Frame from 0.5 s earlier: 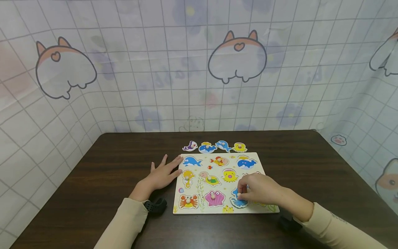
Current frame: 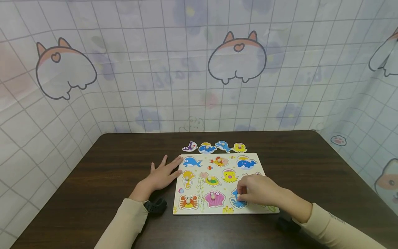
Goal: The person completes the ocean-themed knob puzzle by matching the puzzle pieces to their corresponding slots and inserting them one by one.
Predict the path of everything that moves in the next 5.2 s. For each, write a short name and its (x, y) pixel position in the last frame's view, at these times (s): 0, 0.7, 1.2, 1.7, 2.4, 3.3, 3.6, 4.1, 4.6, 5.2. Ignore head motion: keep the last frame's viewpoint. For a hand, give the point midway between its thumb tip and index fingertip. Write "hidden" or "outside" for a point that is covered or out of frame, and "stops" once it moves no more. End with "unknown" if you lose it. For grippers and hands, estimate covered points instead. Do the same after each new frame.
yellow octopus puzzle piece: (239, 147) (239, 147) (239, 147) (239, 147) (239, 148) (239, 147) (240, 146) (241, 146) (240, 150) (235, 161)
right hand: (236, 196) (238, 185) (240, 159) (235, 145) (237, 144) (237, 145) (238, 143) (240, 144) (238, 148) (232, 159)

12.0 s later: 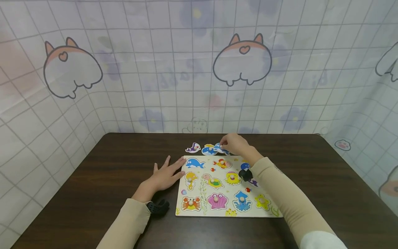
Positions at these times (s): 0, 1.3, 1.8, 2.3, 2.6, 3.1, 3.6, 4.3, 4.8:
light blue dolphin puzzle piece: (221, 148) (194, 163) stops
right hand: (218, 146) (194, 160) (194, 160) (193, 160) (193, 160) (193, 160) (198, 154) (209, 144) (210, 147)

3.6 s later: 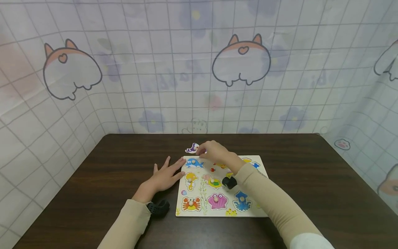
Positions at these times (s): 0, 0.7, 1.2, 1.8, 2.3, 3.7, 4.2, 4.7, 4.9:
blue whale puzzle piece with yellow spout: (211, 149) (211, 149) (210, 150) (210, 150) (210, 149) (228, 148) (239, 152) (246, 159) (248, 161)
right hand: (198, 155) (209, 144) (209, 147) (208, 148) (209, 149) (227, 146) (238, 150) (244, 156) (245, 158)

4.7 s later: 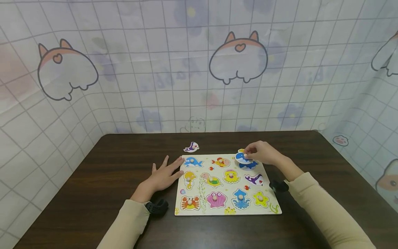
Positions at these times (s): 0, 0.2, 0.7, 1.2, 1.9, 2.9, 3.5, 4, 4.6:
right hand: (242, 155) (243, 156) (245, 160) (245, 161) (244, 161) (232, 148) (215, 144) (205, 145) (196, 146)

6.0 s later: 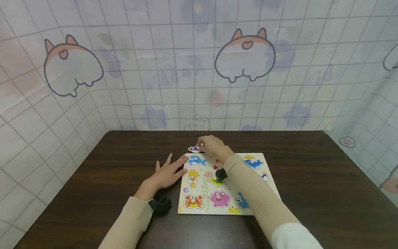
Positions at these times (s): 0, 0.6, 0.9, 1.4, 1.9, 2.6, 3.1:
purple and white orca puzzle piece: (195, 148) (202, 144) (208, 145) (223, 155) (237, 161) (254, 172) (258, 179)
right hand: (198, 147) (204, 145) (210, 146) (224, 155) (239, 161) (256, 173) (260, 178)

